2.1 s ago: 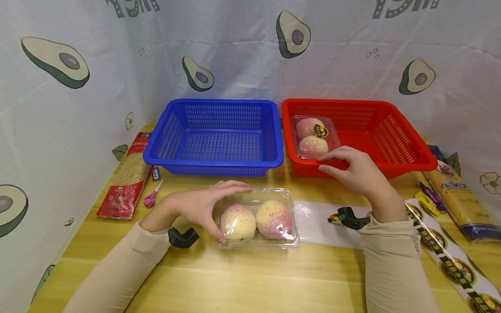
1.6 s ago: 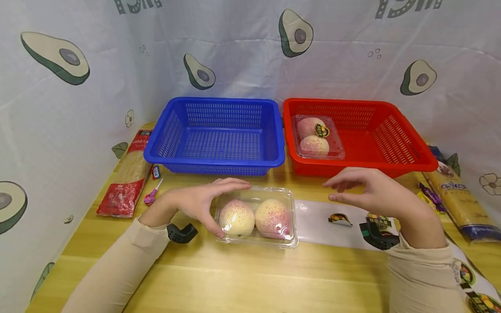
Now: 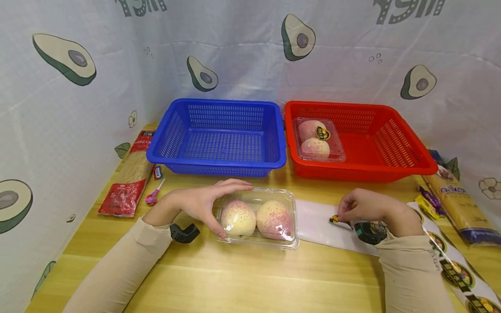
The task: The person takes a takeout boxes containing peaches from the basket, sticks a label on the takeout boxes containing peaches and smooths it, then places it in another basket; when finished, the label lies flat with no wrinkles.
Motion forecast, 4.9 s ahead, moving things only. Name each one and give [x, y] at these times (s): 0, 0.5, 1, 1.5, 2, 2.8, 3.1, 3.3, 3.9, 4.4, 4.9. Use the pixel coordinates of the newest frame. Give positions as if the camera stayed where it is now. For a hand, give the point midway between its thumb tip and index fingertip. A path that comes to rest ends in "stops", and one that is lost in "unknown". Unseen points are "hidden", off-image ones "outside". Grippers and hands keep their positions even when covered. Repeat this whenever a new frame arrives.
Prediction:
black and yellow fruit label sticker: [339, 220] [337, 210] [304, 197] [265, 203] [264, 205] [260, 209] stops
right hand: [351, 222] [347, 212] [315, 198] [276, 201] [275, 203] [270, 207] [269, 208] [269, 205] [269, 213] [268, 214] [278, 213]

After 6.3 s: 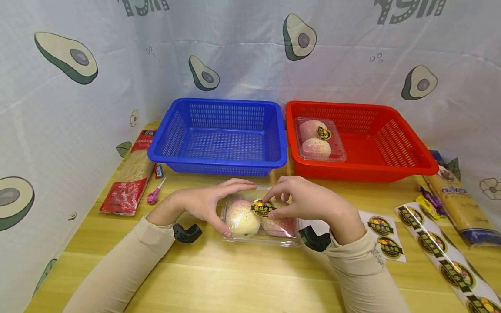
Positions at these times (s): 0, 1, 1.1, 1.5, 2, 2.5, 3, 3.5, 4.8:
clear plastic box of two peaches: [261, 217] [261, 216] [261, 216] [261, 216] [261, 216] [261, 216] [261, 216] [260, 216] [250, 217]
black and yellow fruit label sticker: [262, 208] [263, 208] [263, 208] [263, 208] [263, 208] [263, 208] [263, 208] [262, 209] [250, 215]
left hand: [252, 212] [204, 154] [197, 146] [170, 132] [173, 138] stops
right hand: [276, 213] [277, 213] [277, 213] [277, 213] [277, 213] [279, 209] [286, 201] [283, 206] [271, 201]

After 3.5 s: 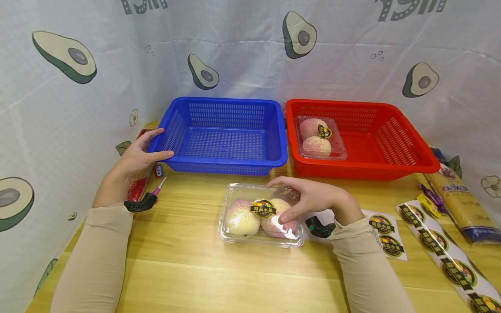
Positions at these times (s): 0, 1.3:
black and yellow fruit label sticker: [263, 209] [251, 215]
right hand: [283, 205] [272, 201]

